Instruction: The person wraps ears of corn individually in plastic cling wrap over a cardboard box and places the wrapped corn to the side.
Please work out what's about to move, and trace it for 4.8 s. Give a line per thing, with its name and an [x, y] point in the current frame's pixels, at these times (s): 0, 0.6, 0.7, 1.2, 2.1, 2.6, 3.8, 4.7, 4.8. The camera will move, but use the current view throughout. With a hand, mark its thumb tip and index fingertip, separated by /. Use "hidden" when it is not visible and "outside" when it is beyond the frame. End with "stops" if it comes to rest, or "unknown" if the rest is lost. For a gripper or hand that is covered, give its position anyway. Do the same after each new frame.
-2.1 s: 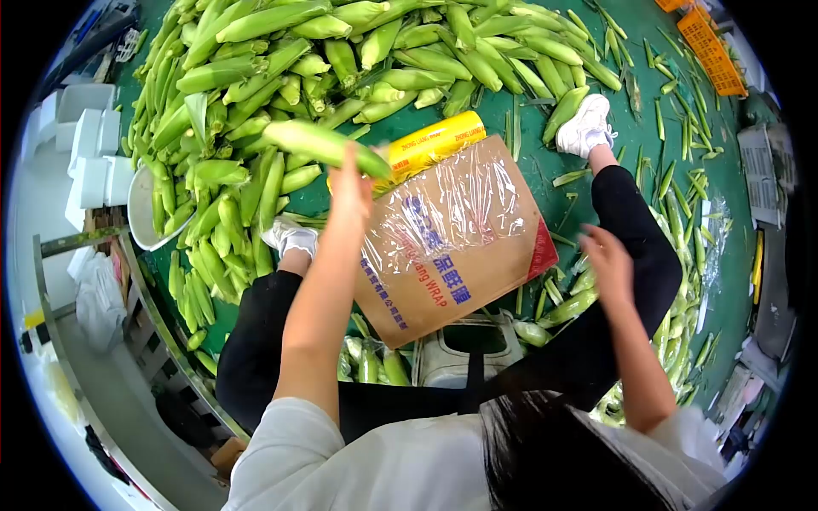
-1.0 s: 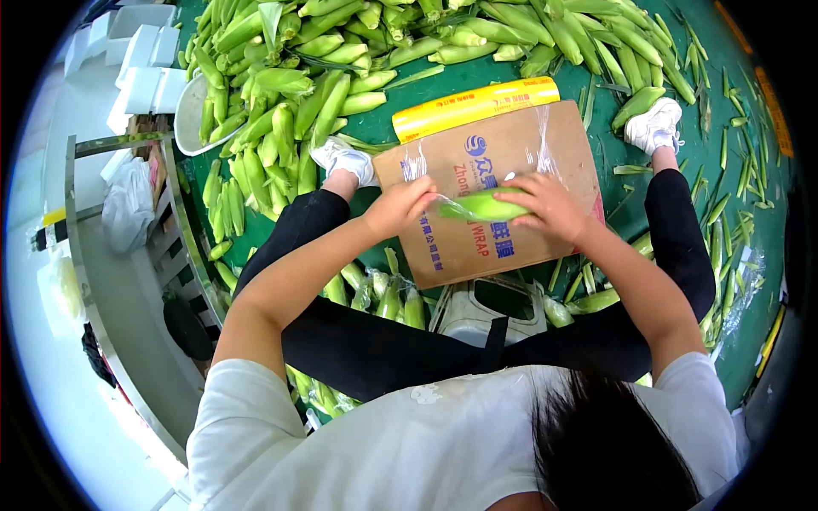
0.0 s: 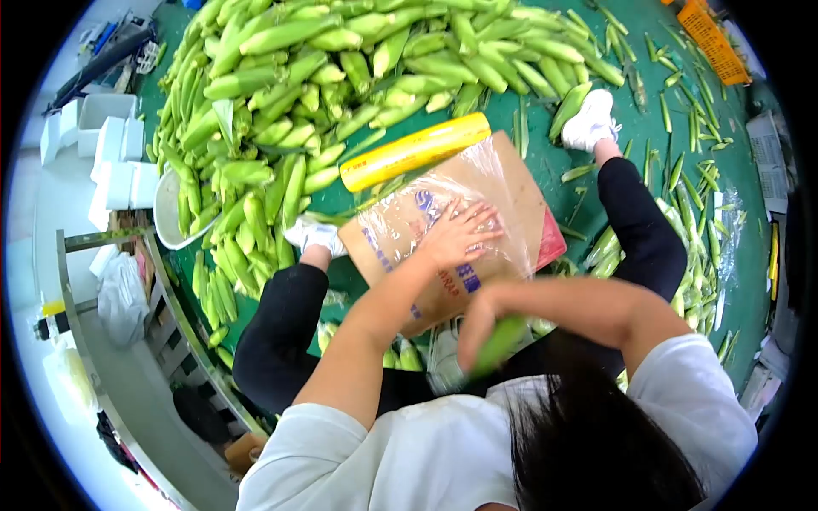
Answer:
ear of corn in green husk: [498, 345] [511, 290] [477, 353] [351, 484] hidden hidden hidden hidden hidden
ear of corn in green husk: hidden hidden hidden hidden [370, 198] [439, 219] [429, 217] [539, 344] [573, 350]
left hand: [481, 250]/[503, 229] [521, 342]/[503, 301] [476, 387]/[483, 354] [333, 467]/[315, 458] [390, 212]/[375, 205] [421, 243]/[421, 210] [391, 150]/[386, 135] [470, 255]/[482, 228] [478, 269]/[487, 242]
right hand: [464, 366]/[460, 360] [542, 267]/[506, 234] [502, 242]/[470, 203] [395, 206]/[390, 203] [420, 220]/[419, 203] [520, 226]/[526, 229] [414, 178]/[421, 164] [521, 332]/[500, 354] [570, 304]/[532, 332]

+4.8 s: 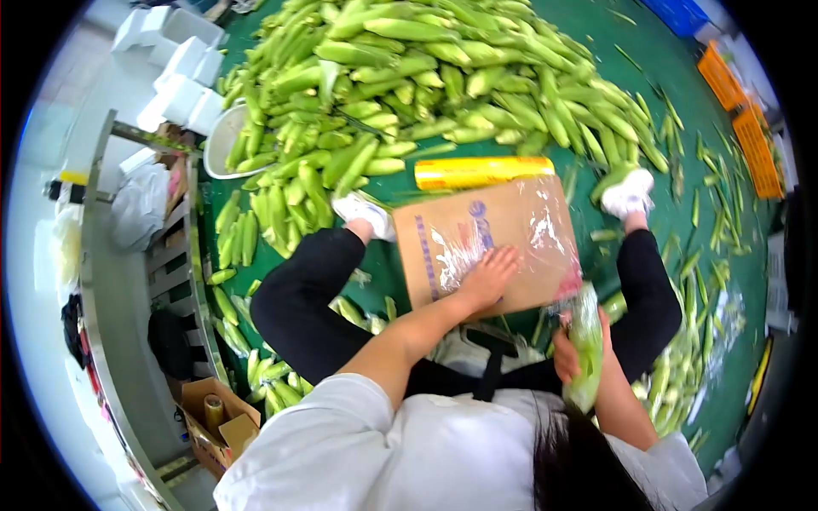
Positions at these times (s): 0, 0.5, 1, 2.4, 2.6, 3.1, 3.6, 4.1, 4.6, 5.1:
ear of corn in green husk: [584, 347] [413, 360] [267, 381] hidden hidden hidden hidden hidden hidden hidden
ear of corn in green husk: hidden hidden hidden [489, 229] [492, 223] [487, 240] [493, 250] [524, 397] [610, 485] [586, 315]
left hand: [506, 282]/[521, 260] [401, 398]/[438, 378] [258, 377]/[266, 372] [467, 281]/[475, 264] [463, 272]/[465, 265] [472, 214]/[484, 198] [513, 226]/[526, 216] [521, 291]/[542, 287] [518, 311]/[538, 303] [541, 338]/[527, 317]
right hand: [589, 308]/[555, 322] [444, 205]/[418, 177] [455, 204]/[453, 203] [500, 242]/[488, 215] [509, 240]/[491, 216] [490, 206]/[495, 194] [474, 272]/[472, 249] [525, 409]/[505, 402] [600, 478]/[573, 470] [613, 278]/[586, 279]

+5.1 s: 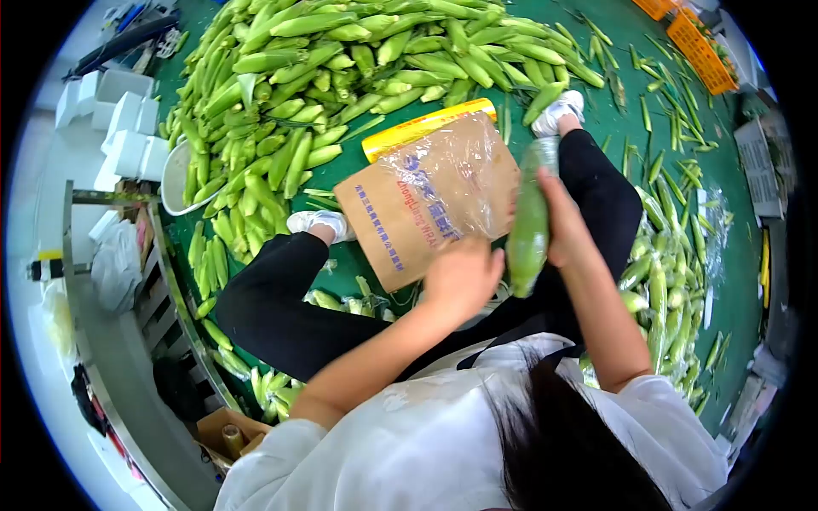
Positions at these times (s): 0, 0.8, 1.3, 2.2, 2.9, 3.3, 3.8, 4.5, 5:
ear of corn in green husk: hidden hidden hidden hidden hidden hidden hidden [280, 154] [427, 206]
yellow roll of cling wrap: [428, 129] [428, 129] [428, 129] [428, 129] [428, 129] [416, 134] [393, 147] stops
left hand: [493, 255]/[475, 241] [285, 359]/[278, 347] [375, 212]/[376, 217] [340, 235]/[353, 235] [347, 273]/[338, 267] [417, 268]/[440, 241] [324, 222]/[326, 214] [296, 157]/[289, 164] [418, 222]/[406, 197]
right hand: [544, 170]/[520, 183] [461, 205]/[466, 197] [456, 206]/[456, 208] [520, 228]/[521, 234] [549, 185]/[557, 189] [471, 103]/[477, 115] [477, 102]/[476, 92] [403, 183]/[392, 168] [422, 301]/[418, 298]

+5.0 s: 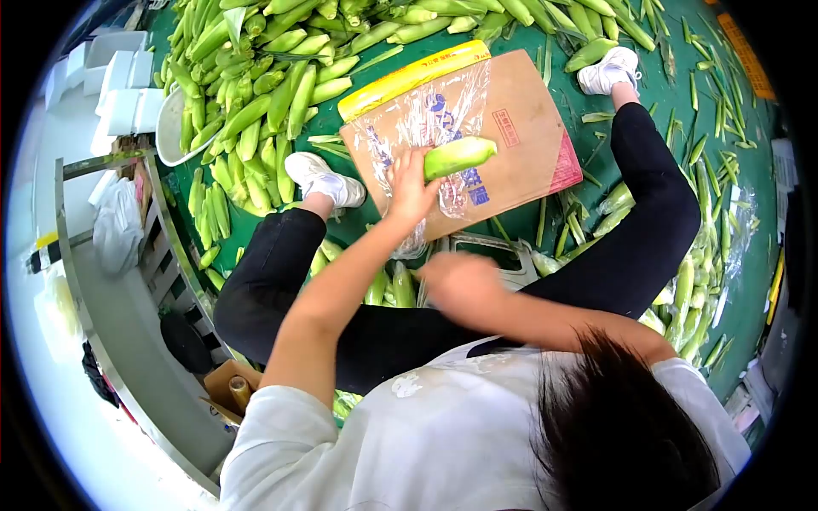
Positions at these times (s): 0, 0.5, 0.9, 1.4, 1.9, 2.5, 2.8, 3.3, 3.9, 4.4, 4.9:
ear of corn in green husk: [454, 158] [438, 148] [443, 178] [460, 202] [441, 159] [472, 299] [509, 257] [426, 241] [261, 380] hidden hidden
ear of corn in green husk: hidden hidden hidden hidden hidden hidden hidden hidden [296, 80] [280, 123] [468, 101]
left hand: [441, 176]/[428, 146] [426, 176]/[426, 142] [453, 242]/[461, 213] [417, 255]/[416, 249] [405, 127]/[393, 101] [481, 144]/[493, 120] [498, 207]/[505, 190] [439, 304]/[460, 263] [285, 393]/[280, 400] [237, 178]/[210, 144] [442, 130]/[437, 88]
right hand: [441, 277]/[437, 271] [520, 228]/[524, 235] [464, 189]/[473, 175] [479, 213]/[456, 192] [440, 126]/[443, 113] [459, 314]/[459, 315] [527, 273]/[482, 264] [412, 159]/[385, 104] [301, 81]/[297, 70] [297, 118]/[301, 97] [510, 140]/[521, 134]

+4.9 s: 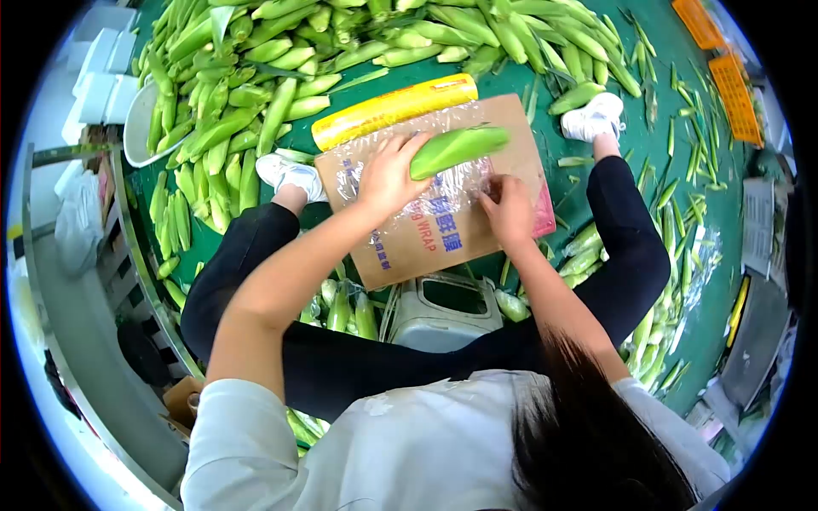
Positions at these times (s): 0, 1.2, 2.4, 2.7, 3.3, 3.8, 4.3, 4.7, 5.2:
ear of corn in green husk: [458, 151] [425, 221] [479, 342] [480, 274] [191, 220] hidden hidden hidden hidden
ear of corn in green husk: hidden hidden hidden hidden [269, 109] [250, 108] [454, 157] [437, 176] [422, 203]
left hand: [427, 178]/[428, 134] [386, 213]/[388, 207] [483, 235]/[500, 214] [410, 300]/[430, 269] [185, 275]/[191, 272] [186, 292]/[171, 271] [424, 187]/[423, 143] [418, 197]/[427, 157] [369, 250]/[374, 246]
right hand: [491, 190]/[502, 183] [454, 229]/[430, 208] [472, 337]/[444, 326] [454, 262]/[442, 263] [288, 115]/[273, 95] [276, 111]/[278, 102] [513, 197]/[525, 195] [459, 183]/[465, 173] [455, 211]/[431, 188]

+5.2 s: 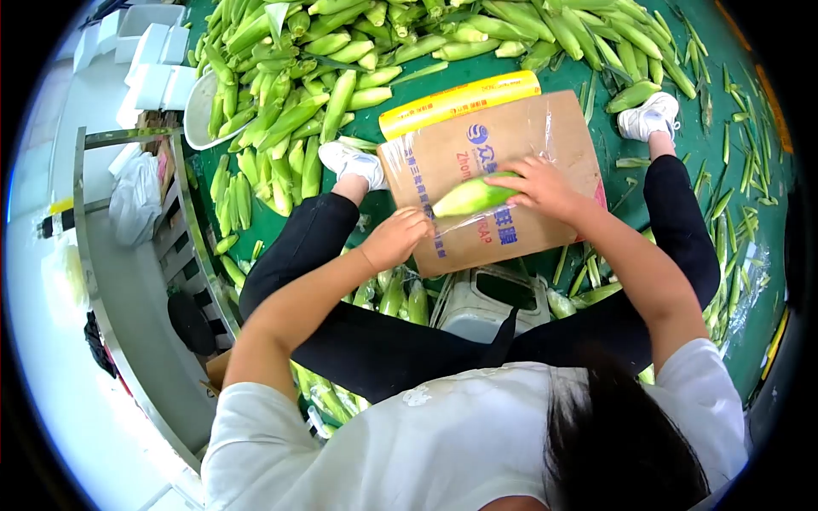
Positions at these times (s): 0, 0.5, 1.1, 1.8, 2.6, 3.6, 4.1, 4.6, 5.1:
ear of corn in green husk: [479, 194] [468, 152] [514, 338] [431, 256] hidden hidden hidden hidden hidden
ear of corn in green husk: hidden hidden hidden hidden [344, 97] [466, 242] [489, 163] [468, 157] [483, 237]
left hand: [425, 236]/[431, 233] [412, 129]/[426, 86] [505, 182]/[528, 169] [371, 268]/[377, 240] [357, 116]/[334, 121] [427, 226]/[435, 205] [457, 181]/[448, 150] [448, 199]/[443, 192] [440, 237]/[439, 232]
right hand: [511, 204]/[488, 180] [464, 142]/[466, 123] [501, 342]/[490, 328] [446, 268]/[419, 233] [591, 190]/[600, 183] [573, 179]/[578, 176] [560, 169]/[563, 158] [493, 170]/[473, 143] [507, 247]/[485, 227]

